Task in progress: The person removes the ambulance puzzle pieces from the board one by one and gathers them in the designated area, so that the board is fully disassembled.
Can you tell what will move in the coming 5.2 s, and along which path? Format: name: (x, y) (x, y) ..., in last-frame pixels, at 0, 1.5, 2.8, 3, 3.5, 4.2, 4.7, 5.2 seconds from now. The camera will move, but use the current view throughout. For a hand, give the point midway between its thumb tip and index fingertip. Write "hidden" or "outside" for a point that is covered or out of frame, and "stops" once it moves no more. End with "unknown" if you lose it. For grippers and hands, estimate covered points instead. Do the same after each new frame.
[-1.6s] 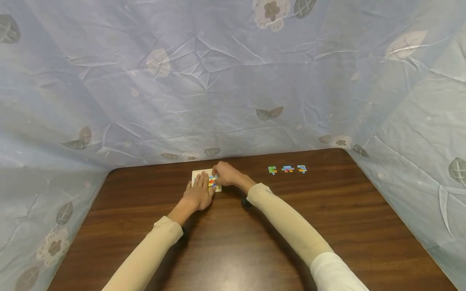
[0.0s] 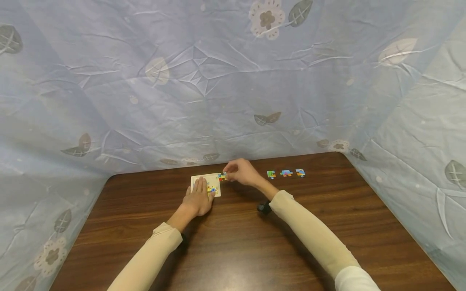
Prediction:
red, white and teal puzzle piece: (221, 176) (295, 170) (305, 183) stops
right hand: (224, 175) (298, 168) (308, 180) (308, 181) (307, 182) (307, 172) (273, 157) (228, 166)

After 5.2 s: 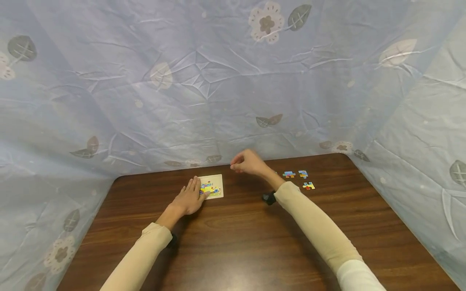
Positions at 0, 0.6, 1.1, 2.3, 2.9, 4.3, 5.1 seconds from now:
yellow puzzle piece with light blue top: (208, 188) (208, 188) (208, 188) (207, 187) (207, 186) (240, 169) (270, 173)
right hand: (231, 167) (213, 181) (208, 185) (210, 182) (208, 181) (241, 165) (272, 170)

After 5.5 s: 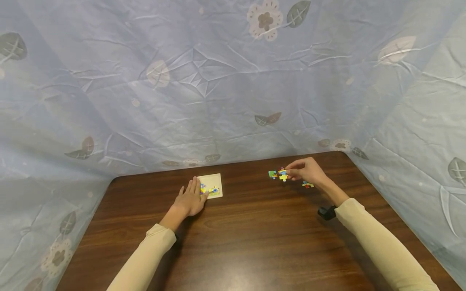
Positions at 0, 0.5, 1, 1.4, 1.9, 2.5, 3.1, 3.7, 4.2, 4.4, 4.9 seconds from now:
yellow puzzle piece with light blue top: (283, 175) (289, 180) (292, 185) stops
right hand: (285, 171) (291, 175) (293, 179) (293, 180) (294, 182) (293, 178) (266, 165) (225, 169) (205, 180) (204, 181) (202, 185)

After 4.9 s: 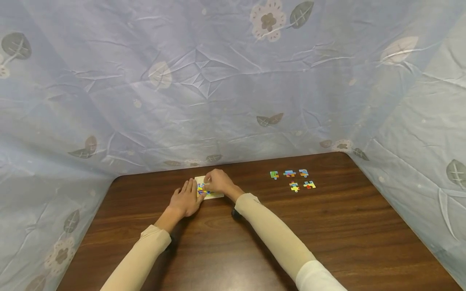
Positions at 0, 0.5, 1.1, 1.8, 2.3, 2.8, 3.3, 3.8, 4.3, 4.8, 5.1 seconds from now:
blue and white puzzle piece with yellow edge: (201, 186) (201, 186) (201, 186) (201, 182) (214, 175) (235, 172) (253, 175) (267, 179) (277, 185) stops
right hand: (203, 185) (205, 184) (204, 184) (204, 180) (217, 174) (238, 170) (254, 172) (268, 176) (279, 182) stops

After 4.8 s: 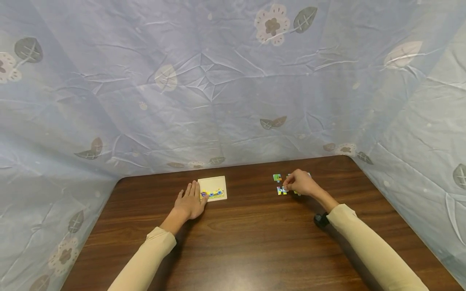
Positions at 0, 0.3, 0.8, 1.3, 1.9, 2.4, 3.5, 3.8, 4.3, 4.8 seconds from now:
yellow-green corner puzzle piece with blue wheel: (220, 193) (220, 193) (220, 193) (220, 193) (220, 193) (220, 193) (219, 192) (219, 191) (226, 185) (248, 179)
right hand: (284, 188) (285, 187) (274, 179) (238, 181) (219, 190) (218, 192) (219, 191) (221, 189) (228, 184) (250, 177)

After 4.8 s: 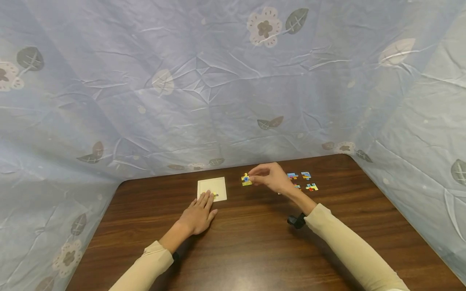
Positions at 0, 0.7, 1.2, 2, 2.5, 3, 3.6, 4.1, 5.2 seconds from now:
yellow-green corner puzzle piece with blue wheel: (246, 179) (290, 183) (317, 195) (319, 200) stops
right hand: (248, 178) (293, 181) (318, 192) (321, 197) (320, 198) (309, 169) (241, 170) (214, 185) (213, 194)

